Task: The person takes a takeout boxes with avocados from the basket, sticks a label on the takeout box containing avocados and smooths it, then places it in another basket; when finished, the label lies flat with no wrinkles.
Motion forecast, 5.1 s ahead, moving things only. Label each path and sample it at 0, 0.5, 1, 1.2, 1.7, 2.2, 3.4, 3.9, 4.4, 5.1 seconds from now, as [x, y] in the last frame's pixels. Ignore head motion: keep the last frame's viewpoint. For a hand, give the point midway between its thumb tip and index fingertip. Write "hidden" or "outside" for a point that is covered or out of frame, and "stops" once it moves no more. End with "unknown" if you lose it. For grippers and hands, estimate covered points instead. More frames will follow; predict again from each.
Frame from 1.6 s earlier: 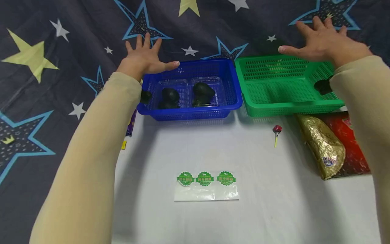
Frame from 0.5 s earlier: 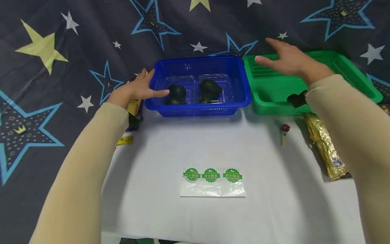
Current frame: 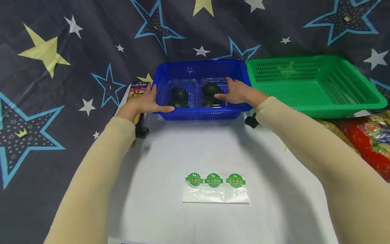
clear plastic box with two avocados: [214, 93] [215, 93] [216, 92] [219, 91] [217, 91] [229, 150] hidden [222, 143] stops
right hand: [227, 84] [230, 90] [227, 83] [226, 82] [245, 81] [252, 147] unknown

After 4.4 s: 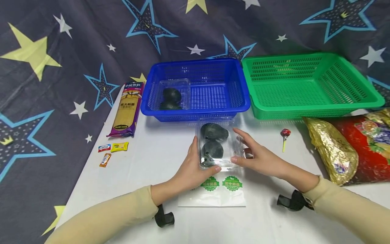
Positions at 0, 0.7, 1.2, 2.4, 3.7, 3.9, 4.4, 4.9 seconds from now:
left hand: [213, 151] [212, 150] [210, 146] [199, 140] [199, 138] unknown
right hand: [239, 142] [238, 123] [249, 131] [255, 136] [251, 136] unknown

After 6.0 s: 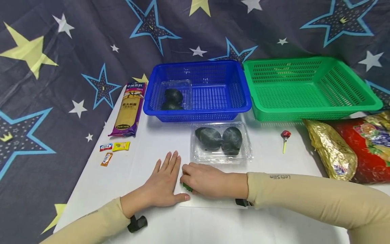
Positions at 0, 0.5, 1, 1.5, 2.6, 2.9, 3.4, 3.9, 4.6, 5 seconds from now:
round green label sticker: [188, 186] [196, 166] [205, 145] [214, 122] [220, 137] stops
right hand: [194, 188] [194, 189] [195, 186] [211, 125] [217, 138] [217, 139] [229, 143] [231, 147] stops

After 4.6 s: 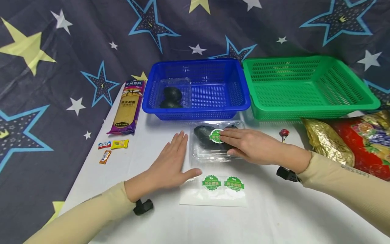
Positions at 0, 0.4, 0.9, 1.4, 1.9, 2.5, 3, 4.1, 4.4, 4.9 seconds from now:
left hand: [199, 153] [216, 138] stops
right hand: [229, 146] [230, 148] [219, 153] [214, 146] [227, 146] [227, 155] [220, 153] [222, 155] [215, 155] [221, 154]

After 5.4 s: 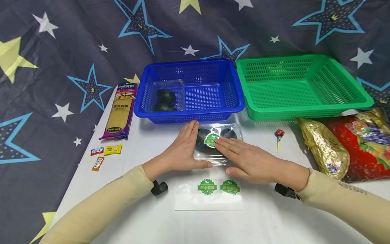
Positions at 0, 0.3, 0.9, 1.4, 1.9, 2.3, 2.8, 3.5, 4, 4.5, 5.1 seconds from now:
right hand: [225, 158] [213, 157] [221, 153] [217, 162] [210, 158] [225, 163] [214, 161] [213, 152] [223, 154] [223, 164] [207, 156]

